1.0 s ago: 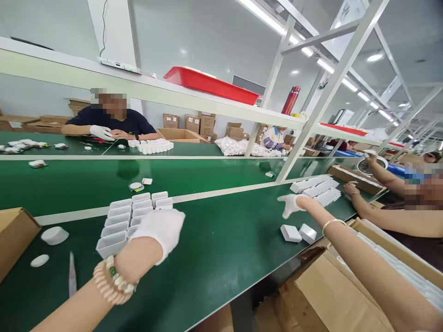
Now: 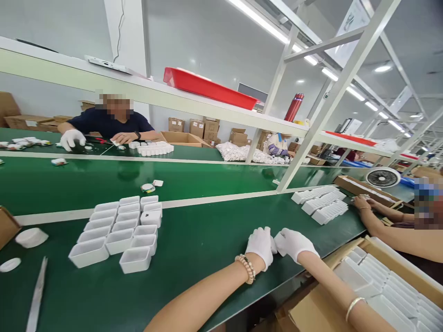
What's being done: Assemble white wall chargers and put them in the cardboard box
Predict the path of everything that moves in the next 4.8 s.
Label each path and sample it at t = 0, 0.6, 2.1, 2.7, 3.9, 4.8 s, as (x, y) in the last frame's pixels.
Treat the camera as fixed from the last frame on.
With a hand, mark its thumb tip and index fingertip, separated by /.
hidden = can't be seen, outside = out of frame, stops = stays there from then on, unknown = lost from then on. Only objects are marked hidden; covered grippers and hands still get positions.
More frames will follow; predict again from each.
white plastic charger shell: (272, 245) hidden hidden (162, 303) (169, 274) (168, 286)
white plastic charger shell: (280, 244) (261, 255) (172, 219) stops
circuit board wired to white plug cover: (151, 186) (151, 186) (165, 192) (149, 228) (114, 303) (56, 306)
left hand: (269, 259)/(269, 234) (252, 274)/(252, 238) (30, 305)/(47, 304) (129, 315)/(121, 329) outside/(156, 284) outside/(133, 270)
right hand: (279, 241)/(283, 243) (260, 239)/(267, 253) (168, 194)/(169, 189) (183, 229)/(178, 213) (136, 278)/(129, 324) (155, 298)/(152, 266)

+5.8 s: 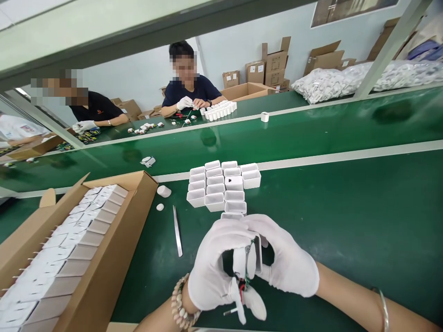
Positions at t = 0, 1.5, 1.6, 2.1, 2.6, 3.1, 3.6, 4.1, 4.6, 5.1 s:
white plastic charger shell: (259, 255) (255, 256) (255, 256) (249, 256) (251, 254) (253, 263) (257, 263) (253, 254) (252, 251) (251, 245)
circuit board wired to white plug cover: (242, 275) (241, 274) (241, 274) (250, 273) (256, 274) (262, 289) (255, 294) (256, 288) (254, 289) (253, 279)
left hand: (258, 329)/(249, 245) (268, 305)/(251, 241) (268, 301)/(251, 240) (273, 295)/(255, 237) (267, 279)/(256, 228) (273, 294)/(278, 245) (265, 264)/(279, 250) (248, 246)/(268, 254) (239, 218)/(247, 264) (244, 224)/(249, 253)
right hand: (246, 266)/(239, 228) (248, 265)/(239, 231) (247, 264)/(239, 231) (249, 264)/(241, 228) (250, 269)/(251, 221) (251, 280)/(233, 235) (246, 281)/(232, 236) (247, 273)/(239, 245) (246, 273)/(240, 238) (243, 261)/(242, 240)

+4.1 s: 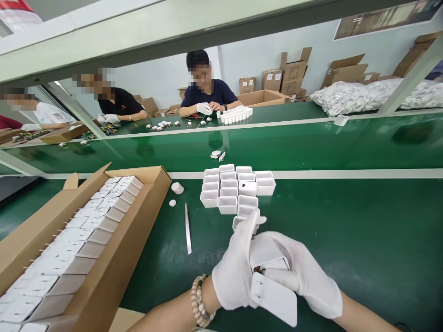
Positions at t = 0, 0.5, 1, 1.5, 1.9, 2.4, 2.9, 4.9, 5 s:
white plastic charger shell: (270, 259) (269, 256) (267, 251) (266, 259) (269, 259) (269, 257) (272, 260) (281, 275) (280, 280)
circuit board wired to white plug cover: (273, 294) (270, 295) (269, 285) (262, 282) (268, 290) (267, 290) (276, 298) (287, 276) (286, 280)
left hand: (268, 250)/(285, 262) (256, 222)/(263, 269) (261, 229)/(264, 258) (268, 253)/(270, 236) (277, 268)/(274, 251) (281, 270)/(276, 245) (278, 270)/(276, 247) (288, 297)/(288, 290) (285, 297)/(286, 291)
right hand: (262, 278)/(254, 248) (262, 278)/(255, 242) (259, 265)/(257, 245) (269, 293)/(250, 241) (264, 277)/(256, 255) (262, 276)/(252, 254) (266, 279)/(265, 263) unknown

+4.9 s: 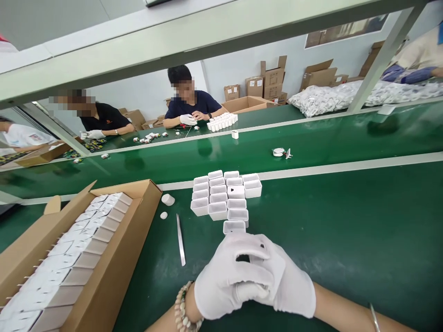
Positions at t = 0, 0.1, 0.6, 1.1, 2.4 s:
white plastic charger shell: (267, 275) (269, 279) (260, 266) (257, 269) (265, 280)
circuit board wired to white plug cover: (272, 275) (274, 279) (263, 266) (259, 269) (268, 278)
left hand: (273, 294)/(274, 287) (271, 295)/(272, 289) (260, 274)/(262, 265) (254, 269)/(260, 265) (263, 272)/(268, 245)

